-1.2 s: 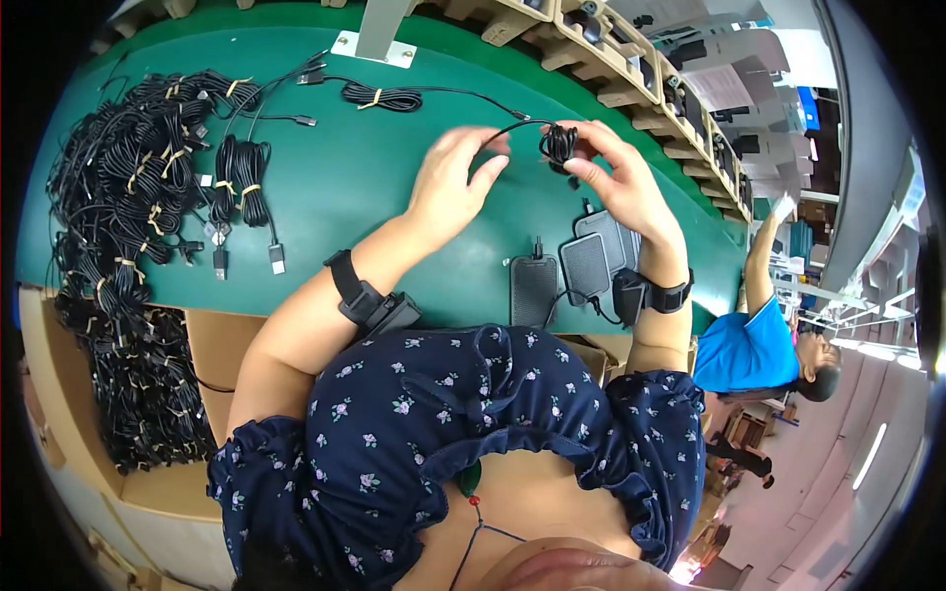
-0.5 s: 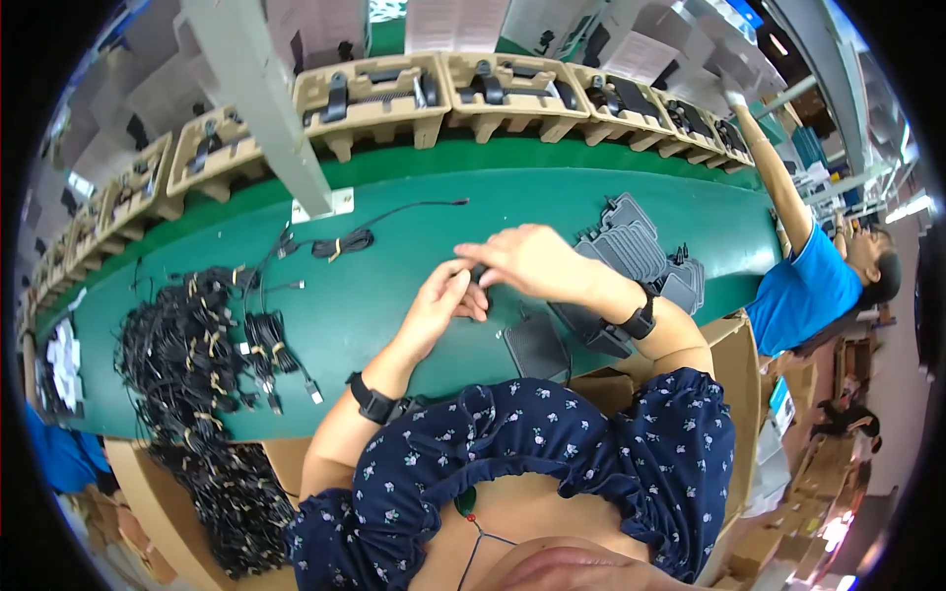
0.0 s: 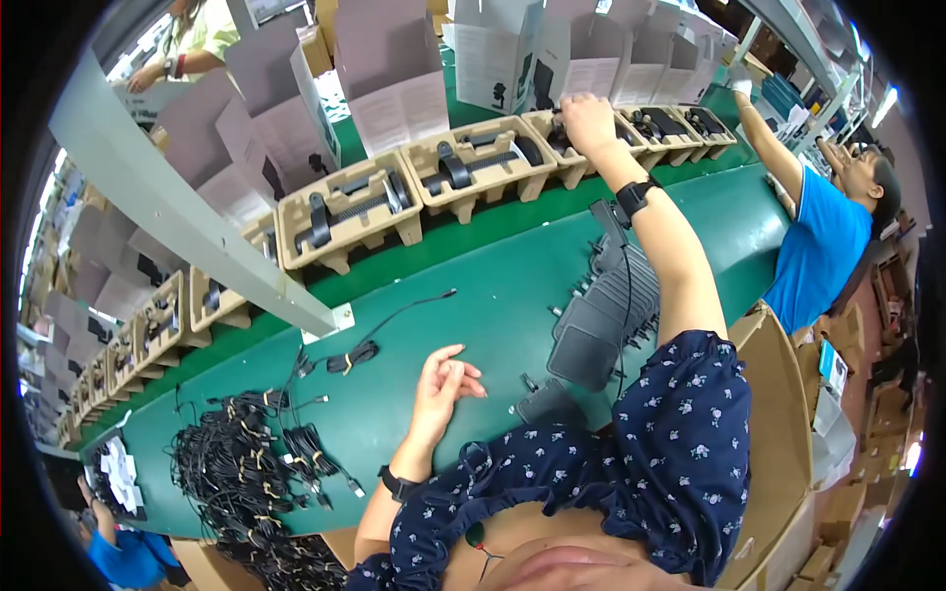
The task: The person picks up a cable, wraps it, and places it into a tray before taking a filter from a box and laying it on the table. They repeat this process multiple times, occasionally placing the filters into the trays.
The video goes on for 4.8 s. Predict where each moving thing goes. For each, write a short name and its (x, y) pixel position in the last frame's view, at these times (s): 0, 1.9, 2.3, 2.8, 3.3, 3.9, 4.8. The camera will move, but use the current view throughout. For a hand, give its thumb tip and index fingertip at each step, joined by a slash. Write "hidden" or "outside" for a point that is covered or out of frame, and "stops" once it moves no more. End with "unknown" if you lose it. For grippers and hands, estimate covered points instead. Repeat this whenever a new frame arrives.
flat dark gray filter: (550, 406) (550, 406) (550, 406) (550, 406) (550, 406) (495, 385) (520, 121)
left hand: (461, 366)/(463, 348) (450, 380)/(452, 366) (445, 386)/(446, 371) (436, 372)/(440, 361) (433, 364)/(438, 356) (432, 368)/(436, 358) (426, 377)/(432, 364)
right hand: (562, 115)/(566, 112) (554, 121)/(559, 123) (558, 125)/(558, 127) (531, 157)/(540, 148) (497, 275)/(481, 241) (532, 401)/(490, 381) (532, 103)/(511, 90)

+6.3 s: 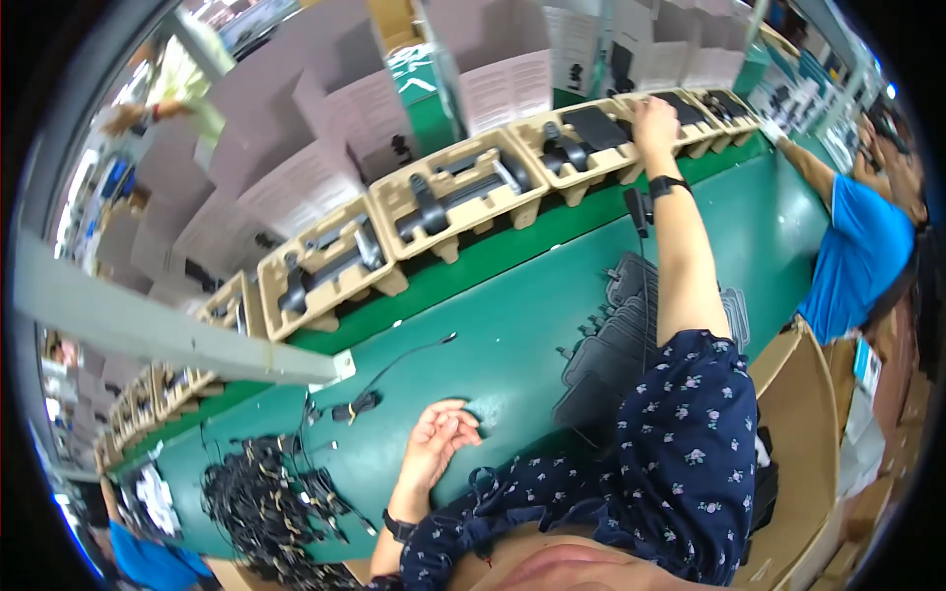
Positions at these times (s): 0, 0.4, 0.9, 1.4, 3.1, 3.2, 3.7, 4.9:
coiled black USB cable: (355, 406) (355, 406) (363, 379) (421, 358) (575, 137) (575, 138) hidden hidden
flat dark gray filter: (587, 411) (587, 411) (587, 411) (587, 411) (587, 411) (587, 411) (587, 411) (560, 415)
left hand: (456, 419)/(464, 402) (458, 409)/(467, 396) (473, 393)/(478, 373) (420, 397)/(419, 386) (452, 431)/(453, 406) (453, 432)/(454, 406) (456, 421)/(461, 399) (453, 412)/(460, 396)
right hand: (636, 104)/(650, 103) (454, 173)/(447, 162) (358, 398)/(353, 380) (408, 380)/(409, 364) (557, 140)/(570, 136) (561, 140)/(575, 138) (584, 121)/(585, 110) (578, 435)/(541, 388)

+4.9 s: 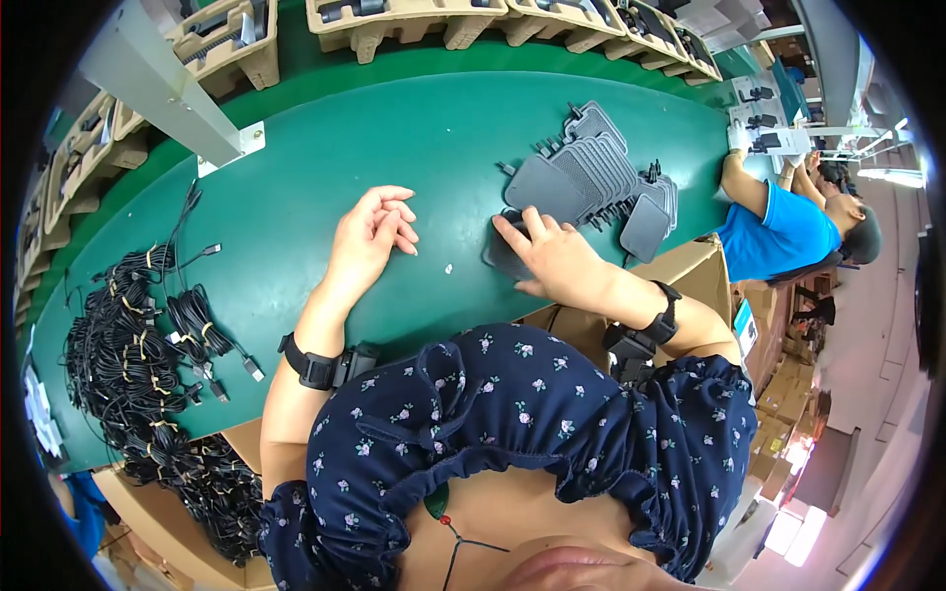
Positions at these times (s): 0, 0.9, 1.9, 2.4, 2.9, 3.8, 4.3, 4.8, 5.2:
coiled black USB cable: (204, 321) (204, 321) (216, 336) (276, 263) (416, 109) outside outside hidden hidden
coiled black USB cable: (186, 328) (186, 328) (186, 328) (280, 288) (287, 295) stops
flat dark gray filter: (511, 247) outside hidden hidden hidden hidden hidden hidden hidden
left hand: (400, 214)/(413, 195) (398, 220)/(412, 201) (423, 195)/(434, 188) (445, 186)/(450, 187) (361, 174)/(373, 169) (398, 203)/(405, 187) (403, 204)/(410, 190) stops
right hand: (529, 274)/(508, 212) outside (217, 320)/(189, 337) (286, 275)/(276, 245) (409, 97)/(393, 111) outside outside outside outside/(643, 1)

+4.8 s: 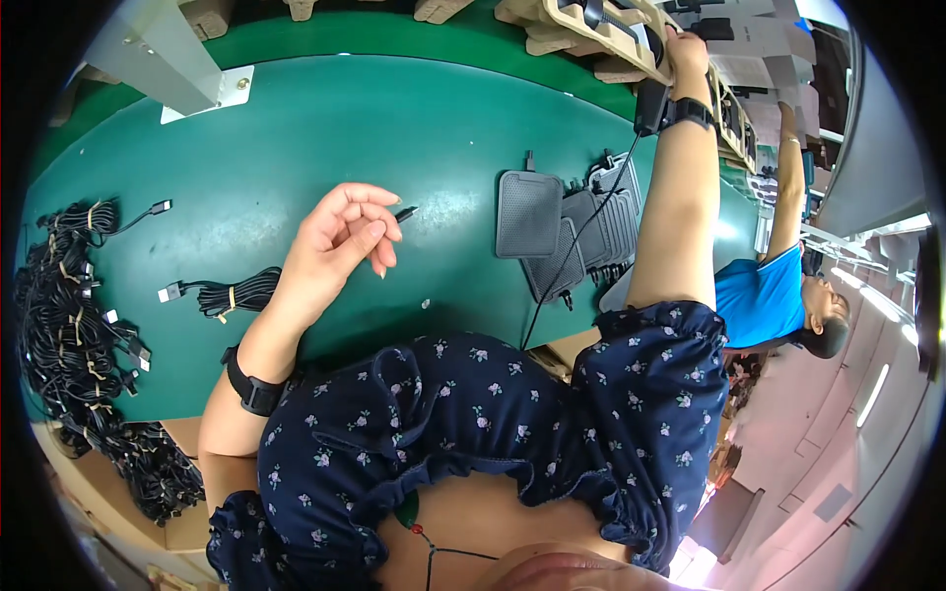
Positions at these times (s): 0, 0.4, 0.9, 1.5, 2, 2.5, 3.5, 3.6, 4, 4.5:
coiled black USB cable: (238, 295) (238, 295) (238, 295) (238, 295) (238, 295) (238, 295) (253, 128) (273, 180) (403, 152) (634, 24)
flat dark gray filter: (529, 214) (529, 214) (529, 214) (505, 195) (647, 31) (627, 32) hidden hidden hidden hidden
left hand: (385, 220)/(395, 202) (387, 219)/(399, 198) (375, 210)/(387, 194) (367, 190)/(378, 174) (372, 221)/(383, 205) (400, 266)/(410, 250) (300, 184)/(326, 161) (315, 189)/(338, 184) (356, 212)/(371, 171) (355, 231)/(370, 199)
right hand: (667, 22)/(681, 29) (671, 29)/(685, 40) (638, 49)/(638, 21) (522, 172)/(508, 137) (656, 36)/(658, 48) (626, 37)/(643, 37) (310, 98)/(305, 109) (328, 158)/(321, 143) (434, 156)/(417, 120) (637, 6)/(647, 13)

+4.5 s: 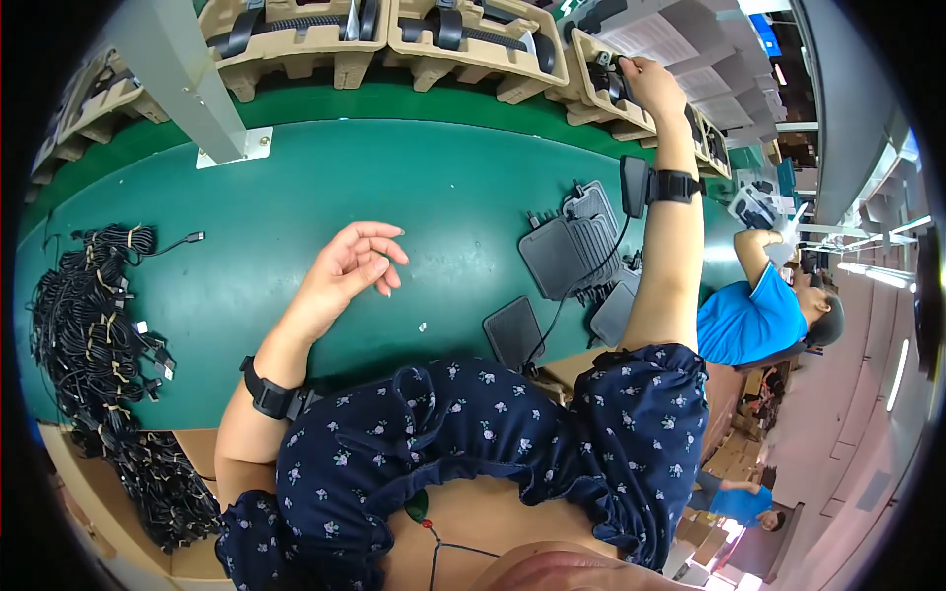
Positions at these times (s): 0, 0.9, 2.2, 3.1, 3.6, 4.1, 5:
coiled black USB cable: (135, 239) (135, 239) (135, 239) (135, 239) (135, 239) (143, 200) (186, 203)
flat dark gray filter: (513, 332) (513, 332) (491, 234) (644, 63) hidden hidden hidden
left hand: (393, 259)/(406, 233) (404, 262)/(414, 241) (387, 237)/(398, 222) (430, 261)/(445, 245) (444, 244)/(459, 222) (456, 229)/(464, 214) (468, 245)/(471, 236)
right hand: (630, 59)/(639, 65) (616, 60)/(616, 57) (511, 225)/(498, 200) (642, 52)/(648, 39) (257, 210)/(207, 200) (146, 214)/(135, 176) (189, 203)/(182, 187)

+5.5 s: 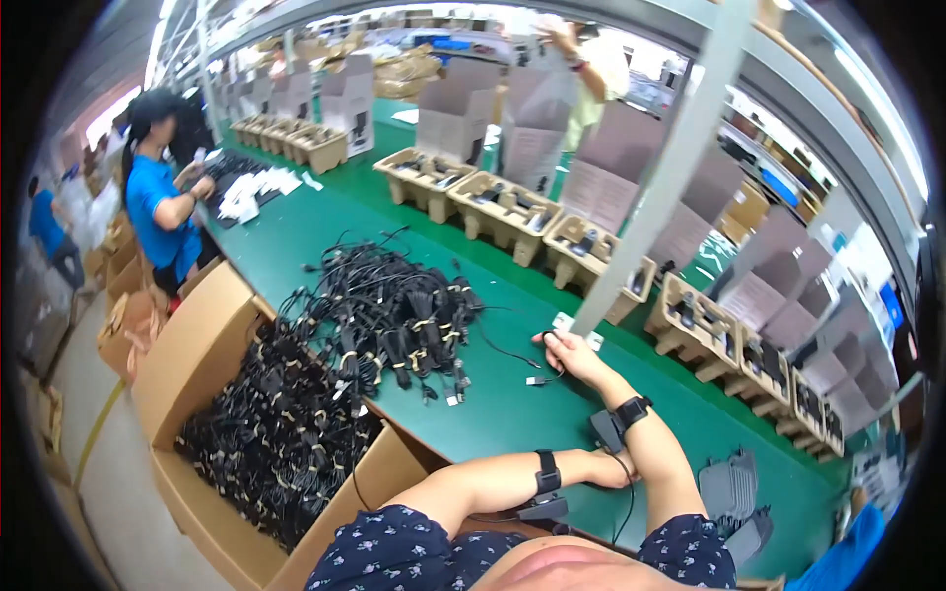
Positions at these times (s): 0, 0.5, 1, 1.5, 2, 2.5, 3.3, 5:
coiled black USB cable: (551, 341) (626, 359) (633, 365) (620, 357) (607, 382) (592, 410) hidden hidden
left hand: (634, 475)/(638, 473) (624, 477)/(644, 486) (611, 460)/(618, 463) (582, 369)/(585, 350) (593, 368)/(601, 369) (605, 385)/(606, 408) (586, 399)/(588, 388) (561, 391)/(567, 394)
right hand: (547, 337)/(538, 342) (618, 348)/(619, 358) (628, 360)/(627, 369) (624, 363)/(618, 353) (596, 364)/(601, 340) (602, 414)/(600, 386) (753, 335)/(754, 333) (745, 338)/(747, 331)

